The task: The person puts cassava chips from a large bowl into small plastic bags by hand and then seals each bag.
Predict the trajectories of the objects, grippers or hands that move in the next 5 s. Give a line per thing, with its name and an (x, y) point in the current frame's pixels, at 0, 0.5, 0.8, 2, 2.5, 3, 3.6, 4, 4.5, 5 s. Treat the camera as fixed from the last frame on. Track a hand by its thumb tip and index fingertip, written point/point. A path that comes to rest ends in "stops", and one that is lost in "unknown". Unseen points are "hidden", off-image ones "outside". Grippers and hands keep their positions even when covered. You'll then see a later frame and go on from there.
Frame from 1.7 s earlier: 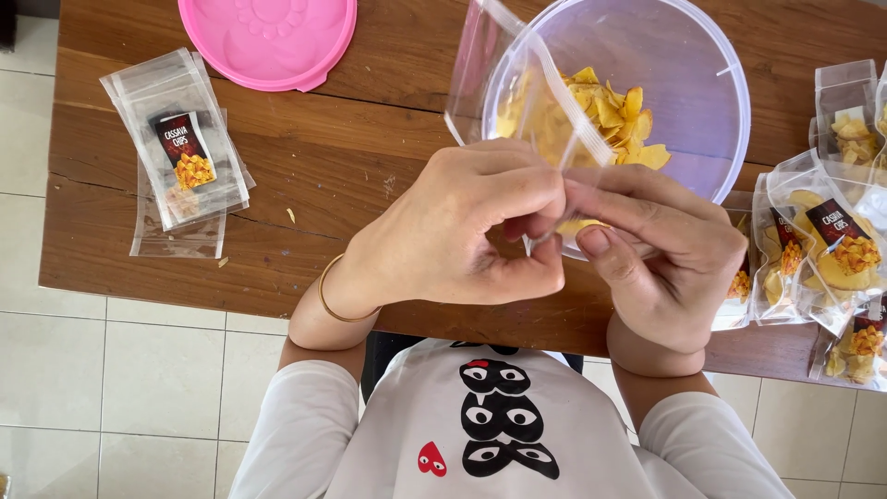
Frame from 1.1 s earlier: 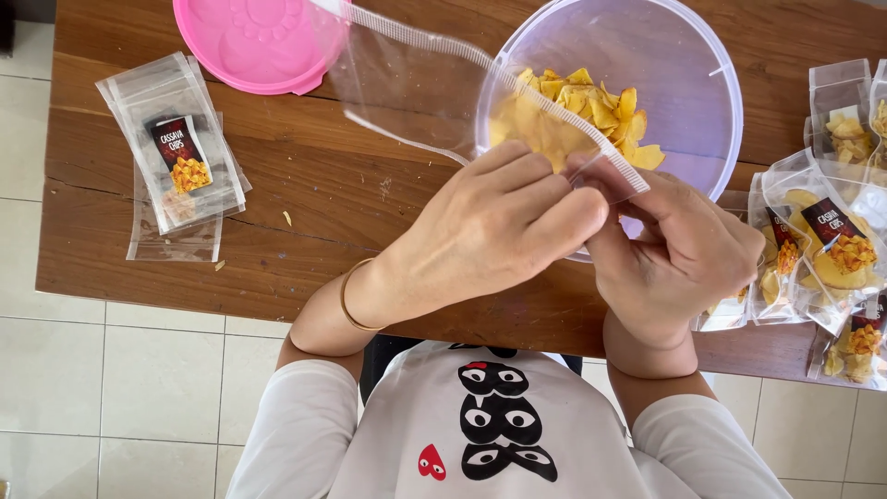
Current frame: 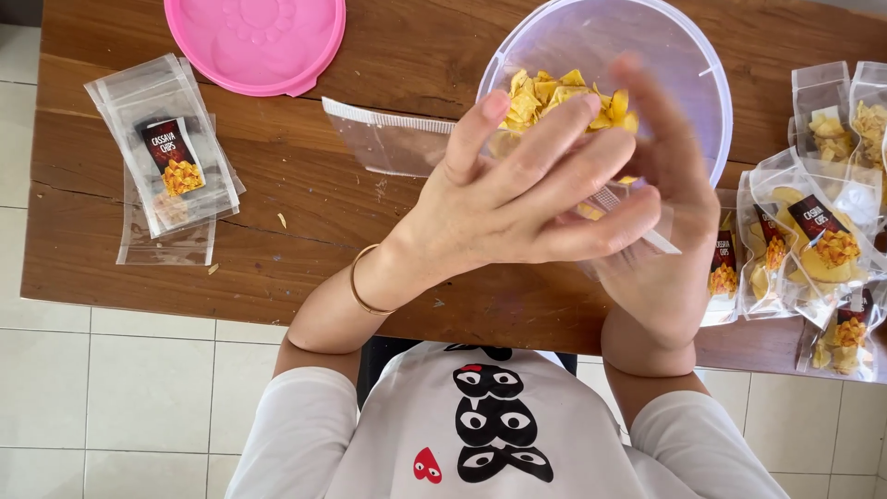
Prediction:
clear plastic zip bag: (478, 159) (469, 119) (487, 143) (462, 139) (461, 140) (461, 136) (471, 145) (464, 141) (477, 139) (489, 136)
pinch of yellow cassava chips: hidden hidden hidden hidden hidden hidden hidden (647, 172) (722, 128) (634, 133)
left hand: (622, 181)/(646, 185) (537, 162)/(497, 31) (548, 165)/(532, 66) (518, 162)/(554, 61) (535, 172)/(547, 62) (526, 171)/(552, 57) (539, 166)/(568, 65) (557, 182)/(564, 59) (584, 185)/(552, 54) (588, 181)/(544, 53)
right hand: (571, 178)/(652, 70) (660, 99)/(661, 94) (614, 162)/(600, 150) (630, 151)/(615, 146) (674, 119)/(667, 110) (626, 126)/(629, 112) (618, 185)/(632, 192) (644, 175)/(630, 162) (740, 139)/(800, 147) (634, 150)/(667, 128)

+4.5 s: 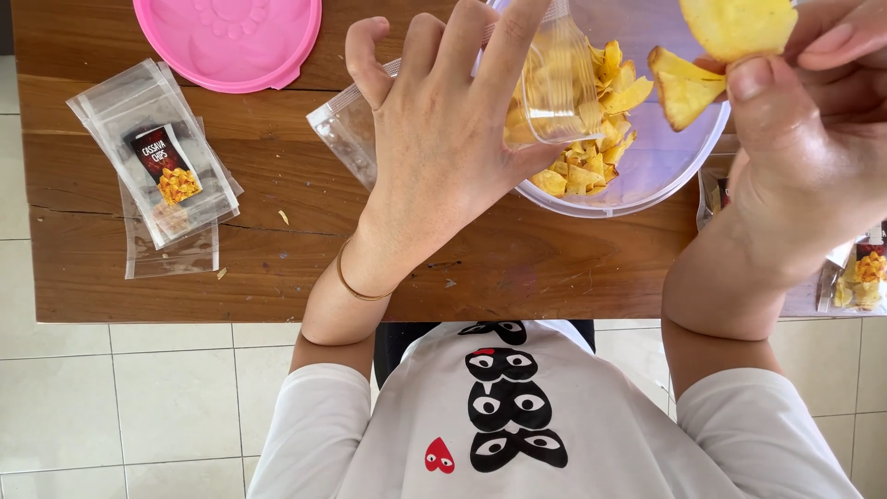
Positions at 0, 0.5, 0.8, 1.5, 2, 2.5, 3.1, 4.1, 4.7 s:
clear plastic zip bag: (464, 97) (476, 91) (475, 91) (484, 88) (490, 84) (494, 88) (471, 96) (499, 98) (515, 96)
pinch of yellow cassava chips: (721, 49) (628, 64) (568, 61) (551, 53) (543, 55) hidden hidden hidden hidden
pinch of yellow cassava chips: hidden hidden hidden (587, 134) (597, 44) hidden hidden hidden hidden
pinch of yellow cassava chips: hidden hidden hidden hidden hidden hidden (604, 62) (561, 91) hidden
left hand: (581, 134)/outside (584, 127)/outside (544, 131)/(518, 1) (546, 149)/outside (567, 136)/(518, 6) (573, 131)/(514, 15) (540, 151)/(527, 3) (594, 136)/outside (606, 135)/outside
right hand: (742, 57)/(807, 57) (630, 83)/(662, 53) (627, 35)/(608, 40) (588, 146)/(610, 147) (597, 51)/(609, 45) (571, 183)/(563, 133) (622, 78)/(623, 57) (581, 97)/(564, 86) (570, 147)/(553, 103)

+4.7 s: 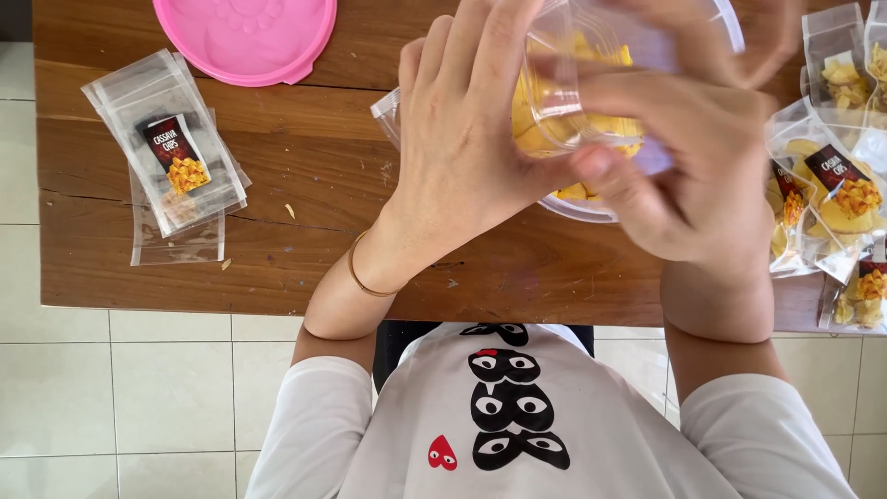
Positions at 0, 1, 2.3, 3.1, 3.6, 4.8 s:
clear plastic zip bag: (527, 97) (578, 141) (669, 163) outside (848, 207) outside
left hand: (614, 139)/outside (558, 81)/(584, 68) (598, 150)/(620, 141) (569, 344)/(540, 282) (723, 301)/(764, 263) (749, 308)/(763, 313)
right hand: (580, 148)/(565, 105) (674, 89)/(668, 77) (737, 145)/(684, 170) outside (877, 237)/(878, 230) outside

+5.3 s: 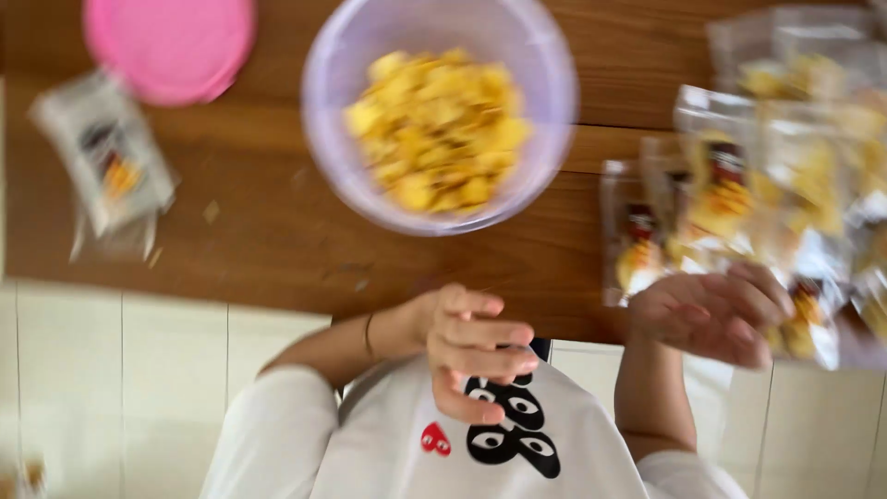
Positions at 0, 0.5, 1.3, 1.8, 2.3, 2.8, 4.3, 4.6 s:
clear zip bag with cassava chips label: (105, 152) (105, 152) (105, 154) (85, 158) (71, 164) (15, 191) (171, 297) (311, 254)
right hand: (705, 309)/(723, 321) (394, 322)/(380, 354) (146, 147)/(130, 102) (103, 161)/(105, 158) (78, 127)/(82, 105) (54, 173)/(66, 162) unknown

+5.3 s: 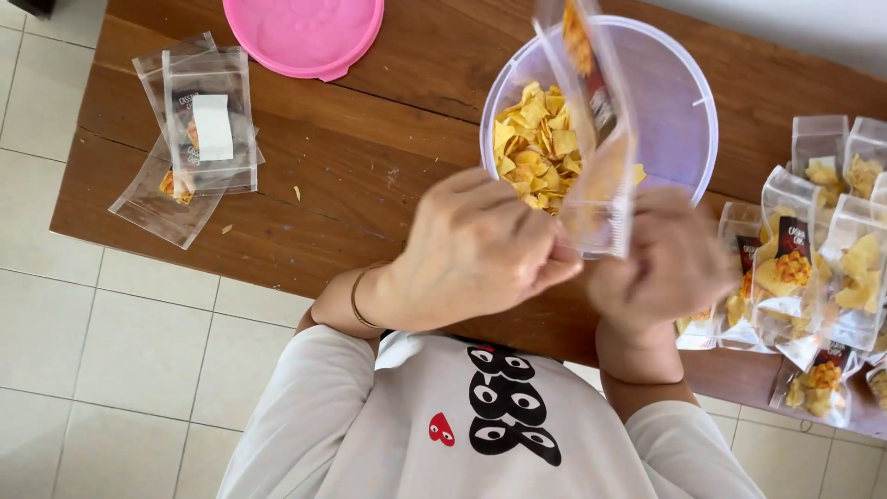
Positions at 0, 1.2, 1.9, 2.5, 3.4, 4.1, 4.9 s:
clear zip bag with cassava chips label: (593, 118) (507, 144) (486, 116) (483, 117) (497, 135) (496, 121) (488, 116)
pinch of yellow cassava chips: hidden hidden hidden hidden (585, 149) (573, 130) (567, 125)
left hand: (561, 228)/(517, 256) (632, 174)/(694, 203) (537, 117)/(524, 25) (569, 142)/(548, 51) (566, 175)/(573, 92) (597, 171)/(572, 56) (592, 166)/(560, 50)
right hand: (637, 223)/(623, 241) (582, 173)/(631, 118) (551, 181)/(546, 162) (583, 194)/(569, 198) (608, 162)/(592, 177) (582, 181)/(577, 172) (560, 216)/(553, 196)

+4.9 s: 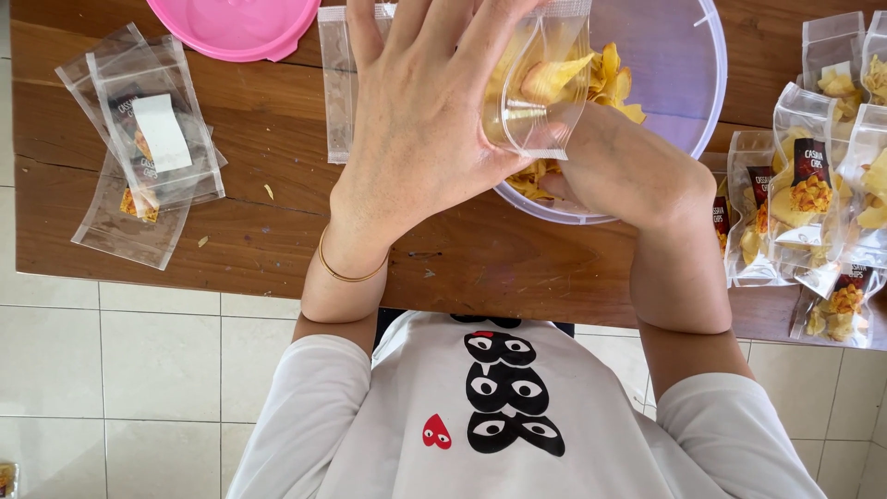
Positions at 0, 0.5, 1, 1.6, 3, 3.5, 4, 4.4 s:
clear zip bag with cassava chips label: (460, 80) (455, 69) (490, 88) (457, 69) (474, 73) (468, 59) (482, 61) (536, 62)
pinch of yellow cassava chips: hidden (677, 69) (561, 73) hidden hidden hidden hidden hidden
pinch of yellow cassava chips: hidden hidden hidden hidden (595, 78) (563, 68) hidden hidden
left hand: (588, 121)/outside (544, 98)/outside (573, 89)/(596, 33) (543, 90)/outside (617, 113)/outside (595, 47)/outside (630, 109)/outside (650, 119)/outside
right hand: (558, 177)/(548, 155) (676, 103)/(709, 77) (593, 139)/(554, 105) (549, 198)/(622, 174) (604, 69)/(632, 97) (630, 82)/(602, 59) (631, 159)/(575, 72) (637, 100)/(613, 76)

